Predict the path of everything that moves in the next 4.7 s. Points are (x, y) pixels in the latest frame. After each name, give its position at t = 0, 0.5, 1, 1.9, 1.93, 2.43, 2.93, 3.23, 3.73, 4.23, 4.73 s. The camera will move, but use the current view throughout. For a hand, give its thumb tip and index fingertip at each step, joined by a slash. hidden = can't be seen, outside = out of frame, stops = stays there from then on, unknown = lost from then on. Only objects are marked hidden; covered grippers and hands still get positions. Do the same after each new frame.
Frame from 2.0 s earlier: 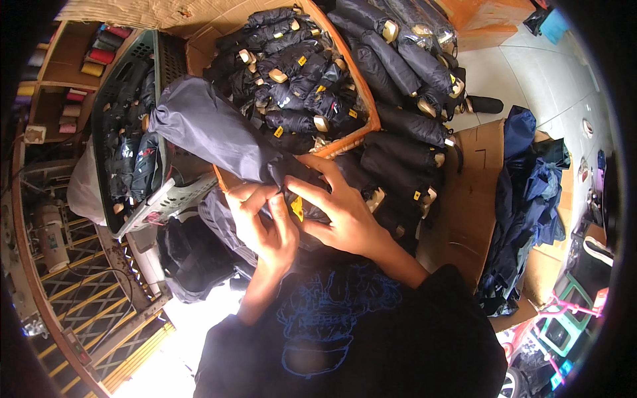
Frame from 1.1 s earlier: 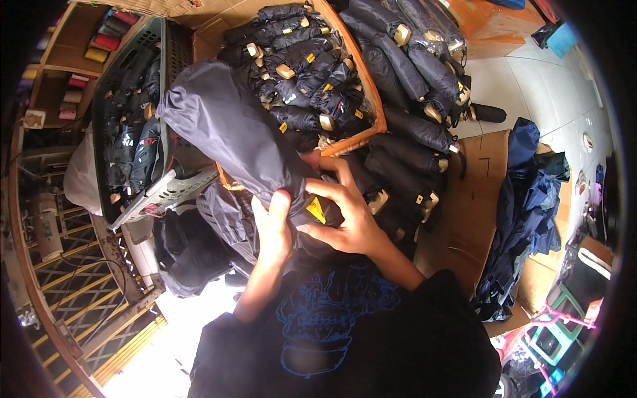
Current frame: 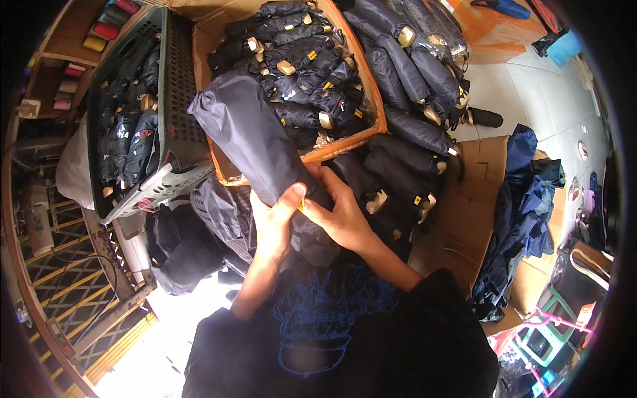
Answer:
black folded umbrella with yellow tag: (274, 169) (271, 163) (280, 161) (267, 158) (260, 153) (270, 149) (252, 149) (253, 146) (252, 150) (262, 155) (234, 169)
dark grey umbrella sleeve: (249, 137) (246, 132) (258, 125) (243, 130) (237, 126) (251, 129) (232, 134) (232, 131) (234, 133) (249, 143) (223, 162)
left hand: (300, 187)/(292, 162) (301, 191)/(294, 167) (285, 201)/(300, 161) (291, 184)/(285, 150) (290, 182)/(286, 146) (304, 187)/(304, 155) (275, 170)/(270, 143) (289, 178)/(282, 146) (263, 182)/(287, 149) (282, 191)/(289, 160) (239, 185)/(249, 146)
right hand: (297, 204)/(301, 173) (296, 203)/(289, 180) (307, 189)/(291, 174) (296, 196)/(297, 163) (296, 198)/(295, 165) (295, 200)/(295, 164) (277, 210)/(282, 154) (284, 202)/(287, 154) (288, 193)/(288, 151) (279, 198)/(289, 165) (276, 207)/(286, 175)

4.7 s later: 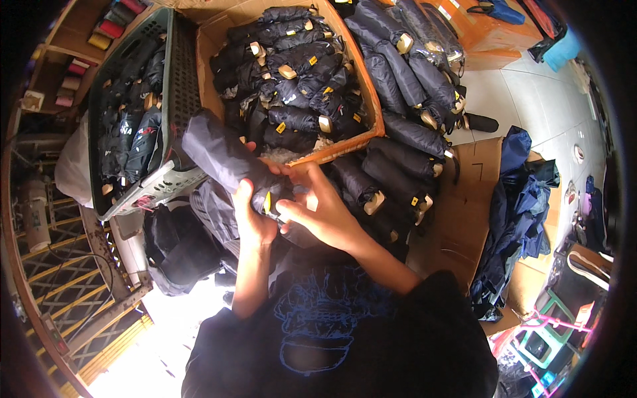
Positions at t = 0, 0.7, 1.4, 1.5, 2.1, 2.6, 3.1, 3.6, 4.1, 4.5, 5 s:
black folded umbrella with yellow tag: (237, 167) (246, 162) (248, 166) (247, 171) (335, 174) (425, 109) (419, 108) hidden hidden hidden hidden
dark grey umbrella sleeve: (227, 159) (240, 157) (245, 162) (243, 166) (335, 169) (425, 109) (418, 108) (420, 117) stops
black folded umbrella with beige handle: (294, 119) (294, 119) (294, 119) (294, 119) (294, 119) (294, 119) (294, 119) (297, 121) (280, 134) (301, 145) (364, 179)
left hand: (242, 182)/(251, 146) (246, 193)/(262, 148) (280, 195)/(272, 160) (283, 199)/(273, 163) (339, 211)/(322, 161) (329, 211)/(332, 193) (286, 158)/(291, 148) (290, 152)/(307, 129) (286, 154)/(292, 122) (294, 170)/(293, 132) (295, 237)/(310, 213)
right hand: (277, 205)/(287, 175) (276, 207)/(296, 174) (281, 214)/(292, 174) (283, 217)/(293, 173) (331, 206)/(332, 166) (435, 129)/(445, 103) (424, 116)/(436, 98) (321, 211)/(318, 195) (296, 229)/(297, 210) (347, 132)/(311, 147) (382, 158)/(355, 152)

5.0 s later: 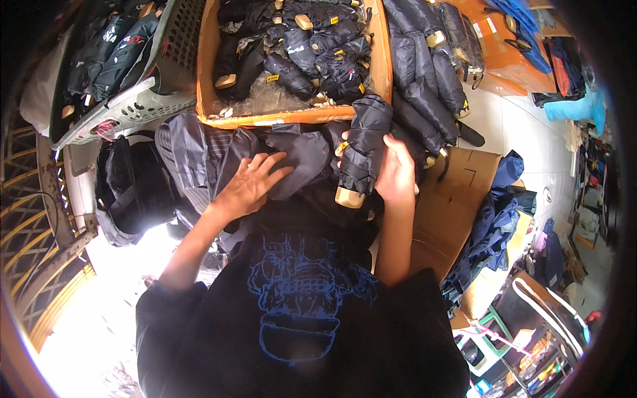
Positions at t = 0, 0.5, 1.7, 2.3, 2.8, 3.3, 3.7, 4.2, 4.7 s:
black folded umbrella with beige handle: (363, 149) (374, 154) (331, 193) (324, 173) (320, 162) (326, 163) (325, 181) (323, 172) (313, 176)
dark grey umbrella sleeve: (301, 159) (302, 153) (265, 108) (273, 109) (261, 112) (262, 113) (295, 121) (275, 103) (270, 101)
left hand: (265, 196)/(289, 173) (273, 184)/(278, 175) (261, 142)/(260, 131) (282, 133)/(281, 125) (285, 140)/(286, 129) (294, 151)/(286, 135) (297, 153)/(295, 143) (291, 159)/(293, 152) (279, 163)/(283, 150)
right hand: (389, 134)/(359, 120) (397, 136)/(352, 135) (349, 210)/(310, 168) (315, 179)/(322, 135) (310, 182)/(319, 127) (313, 183)/(326, 125) (330, 207)/(319, 153) (311, 183)/(319, 135) (301, 182)/(312, 137)

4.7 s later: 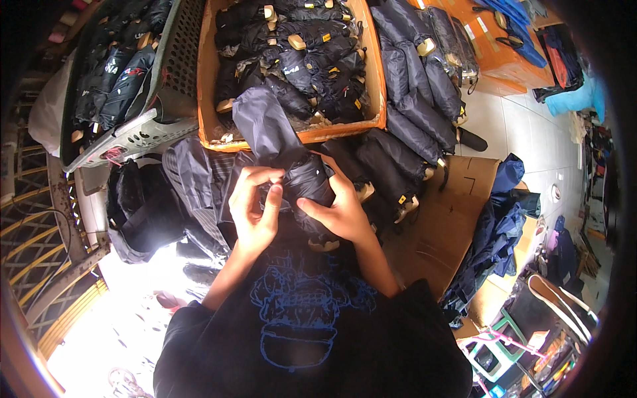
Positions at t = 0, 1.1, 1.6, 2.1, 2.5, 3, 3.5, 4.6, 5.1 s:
black folded umbrella with beige handle: (311, 196) (304, 199) (306, 199) (306, 201) (304, 197) (299, 210) (288, 215) (287, 210) (290, 214)
dark grey umbrella sleeve: (267, 126) (268, 135) (273, 137) (266, 140) (257, 136) (252, 138) (245, 152) (269, 145) (260, 149)
left hand: (278, 185)/(280, 174) (264, 176)/(261, 172) (269, 183)/(267, 167) (265, 175)/(262, 168) (271, 186)/(267, 181) (269, 197)/(271, 186) (237, 195)/(239, 178) (256, 202)/(261, 195) (252, 192)/(246, 188)
right hand: (300, 203)/(308, 158) (298, 203)/(301, 174) (297, 204)/(302, 163) (299, 209)/(301, 169) (297, 202)/(303, 162) (288, 207)/(291, 174) (290, 198)/(287, 199) (283, 202)/(281, 177) (289, 197)/(287, 196)

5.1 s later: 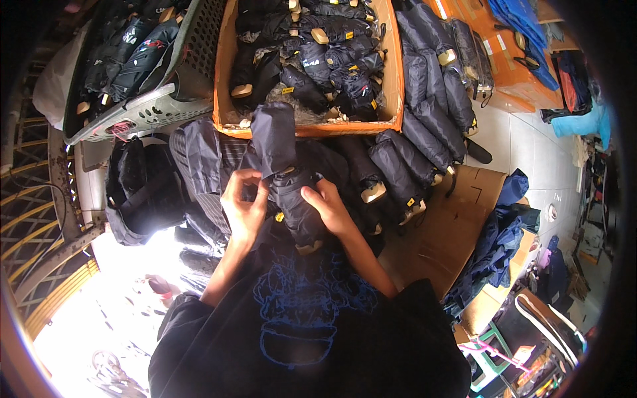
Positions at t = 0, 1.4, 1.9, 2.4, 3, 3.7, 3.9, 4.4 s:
black folded umbrella with beige handle: (298, 207) (292, 214) (284, 218) (285, 219) (285, 216) (285, 218) stops
dark grey umbrella sleeve: (274, 138) (283, 145) (266, 146) (258, 154) (272, 146) (263, 153) (258, 159) (273, 153)
left hand: (262, 181)/(256, 176) (264, 201)/(262, 195) (257, 194)/(258, 186) (252, 202)/(251, 199) (252, 201)/(261, 185) (249, 206)/(254, 197) (252, 214)/(258, 204) (265, 205)/(263, 197)
right hand: (299, 190)/(296, 188) (283, 216)/(297, 175) (279, 217)/(293, 172) (280, 218)/(289, 183) (280, 218)/(289, 183) (278, 217)/(286, 188) (280, 216)/(287, 187) (279, 216)/(292, 187)

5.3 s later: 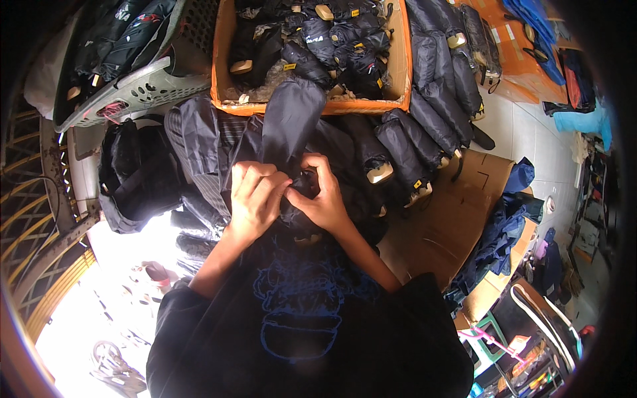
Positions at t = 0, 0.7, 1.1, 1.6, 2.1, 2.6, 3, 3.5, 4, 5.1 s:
dark grey umbrella sleeve: (292, 121) (301, 128) (298, 128) (298, 136) (305, 135) (294, 137) (295, 137) (274, 141) (274, 135) (277, 140)
left hand: (284, 179)/(282, 176) (287, 170)/(281, 169) (284, 168)/(280, 168) (266, 183)/(265, 178) (285, 186)/(284, 183) (287, 189)/(288, 183) (280, 186)/(265, 162) (288, 156)/(299, 145) (299, 167)/(299, 152) (308, 194)/(305, 180)
right hand: (286, 190)/(300, 166) (297, 173)/(305, 172) (294, 172)/(304, 171) (302, 175)/(308, 169) (301, 173)/(305, 145) (299, 187)/(302, 147) (293, 192)/(297, 154) (283, 197)/(304, 152) (290, 189)/(304, 159) (299, 178)/(296, 161)

